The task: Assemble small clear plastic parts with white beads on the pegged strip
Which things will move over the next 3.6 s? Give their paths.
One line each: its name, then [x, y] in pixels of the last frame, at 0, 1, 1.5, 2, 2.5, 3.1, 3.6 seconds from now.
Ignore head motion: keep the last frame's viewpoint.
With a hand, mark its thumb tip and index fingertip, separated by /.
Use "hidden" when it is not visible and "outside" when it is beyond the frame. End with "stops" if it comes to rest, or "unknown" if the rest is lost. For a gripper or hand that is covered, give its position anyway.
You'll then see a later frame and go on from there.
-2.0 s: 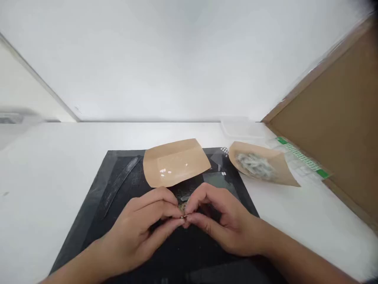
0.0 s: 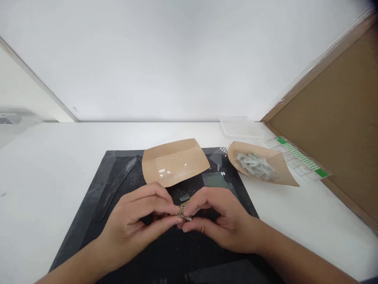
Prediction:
small metal peg: [185, 216] [185, 216] [200, 199] [200, 201] [201, 200] [199, 196] [200, 205]
left hand: [177, 216]/[181, 214] [171, 215]/[180, 218] [178, 222]/[180, 212] [178, 222]/[179, 215] [177, 219]/[178, 215] [176, 217]/[177, 212] [168, 214]/[172, 214]
right hand: [186, 232]/[187, 218] [179, 232]/[179, 210] [197, 206]/[198, 201] [201, 205]/[201, 202] [203, 203]/[200, 197] [202, 198]/[199, 197] [199, 212]/[197, 206]

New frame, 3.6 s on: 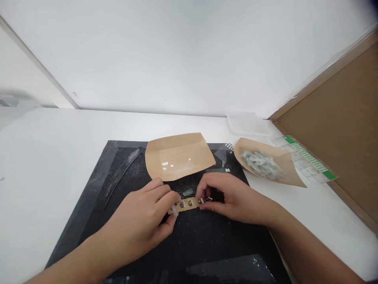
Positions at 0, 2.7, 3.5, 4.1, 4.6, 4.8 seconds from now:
tan strip with metal pegs: [187, 204] [190, 215] stops
black curved nail file: [119, 175] hidden [170, 184] [148, 172] [153, 175] [151, 173]
brown paper tray with white bits: [179, 156] [179, 156] [179, 156] [180, 157] [181, 161] [180, 168]
small metal peg: [205, 200] [210, 213] stops
clear plastic nail tip: hidden [213, 168] [190, 171] [217, 158] [210, 163] [205, 170]
right hand: [204, 208]/[202, 201] [216, 164]/[220, 175] [194, 173]/[196, 181] [219, 158]/[218, 163] [212, 163]/[215, 169] [208, 170]/[212, 176]

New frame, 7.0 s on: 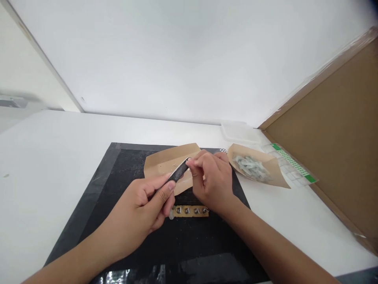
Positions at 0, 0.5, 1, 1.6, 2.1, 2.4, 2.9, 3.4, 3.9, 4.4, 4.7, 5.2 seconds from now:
black curved nail file: [171, 181] [170, 180] [169, 182] [171, 179] [169, 182] [167, 179] [169, 179] [166, 171] [168, 182] [171, 183] [170, 185] [172, 181]
clear plastic nail tip: [188, 162] [186, 163] [180, 172] [185, 164] [179, 172] [183, 168] [189, 165] [189, 168] [184, 174] [184, 178] [181, 179] [183, 175]
left hand: [179, 181]/[165, 211] [178, 182]/[164, 211] [178, 182]/[163, 210] [178, 182]/[164, 210] [178, 183]/[164, 210] [174, 183]/[163, 208] [173, 181]/[165, 206] [167, 178]/[176, 163] [176, 186]/[185, 162] [174, 186]/[181, 186] [174, 187]/[175, 201] [171, 185]/[177, 200]
right hand: [188, 165]/[194, 178] [185, 168]/[191, 181] [185, 167]/[191, 180] [184, 169]/[191, 183] [184, 169]/[191, 183] [185, 169]/[188, 178] [189, 163]/[192, 172] [191, 169]/[195, 168] [188, 176]/[188, 179] [187, 176]/[190, 180] [186, 179]/[190, 187] [189, 174]/[187, 185]

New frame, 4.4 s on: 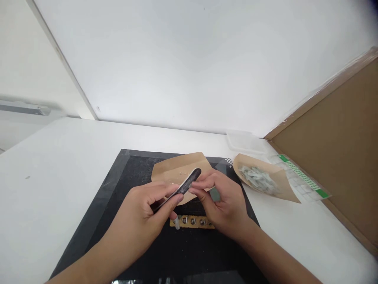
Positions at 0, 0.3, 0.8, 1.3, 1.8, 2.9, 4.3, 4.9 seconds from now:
black curved nail file: [178, 192] [177, 193] [180, 190] [179, 187] [178, 187] [179, 187] [176, 185] [145, 162]
clear plastic nail tip: [191, 188] [188, 188] [190, 184] [186, 185] [184, 184] [189, 175] [183, 185] [193, 186]
left hand: [181, 195]/[188, 195] [181, 196]/[182, 211] [179, 194]/[184, 209] [176, 196]/[182, 201] [176, 193]/[181, 202] [176, 193]/[177, 210] [174, 190]/[180, 190] [147, 166]/[149, 162]
right hand: [194, 185]/[197, 189] [192, 189]/[197, 197] [196, 184]/[194, 195] [192, 183]/[193, 195] [191, 179]/[193, 191] [191, 176]/[194, 187] [190, 181]/[191, 193] [188, 192]/[202, 196]

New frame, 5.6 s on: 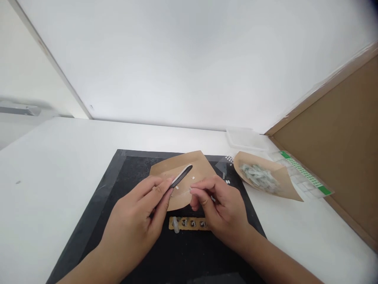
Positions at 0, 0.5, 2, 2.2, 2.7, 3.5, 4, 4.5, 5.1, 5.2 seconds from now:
black curved nail file: [171, 187] [177, 191] [176, 191] [176, 190] [167, 183] [134, 172] [125, 183] stops
brown paper tray with white bits: [182, 179] [182, 179] [182, 179] [182, 179] [182, 179] [182, 179] [182, 179] [184, 171] stops
clear plastic nail tip: [192, 188] [191, 181] [181, 189] [183, 187] [183, 182] [201, 184] [201, 186] [203, 197] [192, 209] [192, 210]
left hand: [168, 193]/[179, 182] [171, 199]/[181, 192] [171, 200]/[177, 202] [171, 199]/[177, 203] [163, 189]/[169, 183] [138, 169]/[138, 166] [171, 215]/[167, 216] [159, 196]/[163, 193] [185, 213]/[190, 212] [186, 212]/[189, 212]
right hand: [195, 189]/[192, 192] [195, 182]/[193, 188] [189, 184]/[191, 198] [189, 185]/[191, 198] [189, 181]/[192, 191] [204, 184]/[205, 189] [203, 187]/[208, 195] [200, 204]/[210, 204] [185, 221]/[199, 214] [184, 223]/[198, 214]

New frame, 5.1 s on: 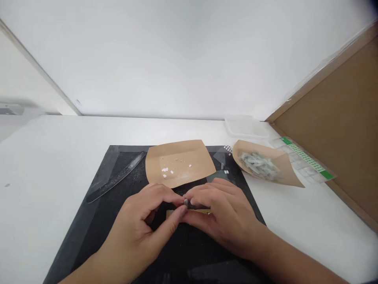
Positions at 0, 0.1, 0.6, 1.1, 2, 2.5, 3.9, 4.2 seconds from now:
tan strip with metal pegs: [189, 211] [189, 211] [189, 211] [190, 216] [190, 218] [190, 217] [205, 217] [199, 216]
clear plastic nail tip: [187, 203] [187, 204] [187, 208] [202, 209] [205, 214] stops
left hand: [180, 207]/[185, 206] [181, 205]/[184, 205] [185, 206]/[179, 199] [178, 206]/[183, 215] [183, 225]/[193, 217] [185, 225]/[197, 216] [204, 231]/[207, 222] [202, 235]/[209, 224]
right hand: [180, 215]/[194, 208] [179, 217]/[193, 208] [179, 228]/[191, 204] [197, 231]/[208, 202] [200, 232]/[210, 209] [198, 231]/[210, 209] [215, 198]/[219, 189] [215, 195]/[220, 188]

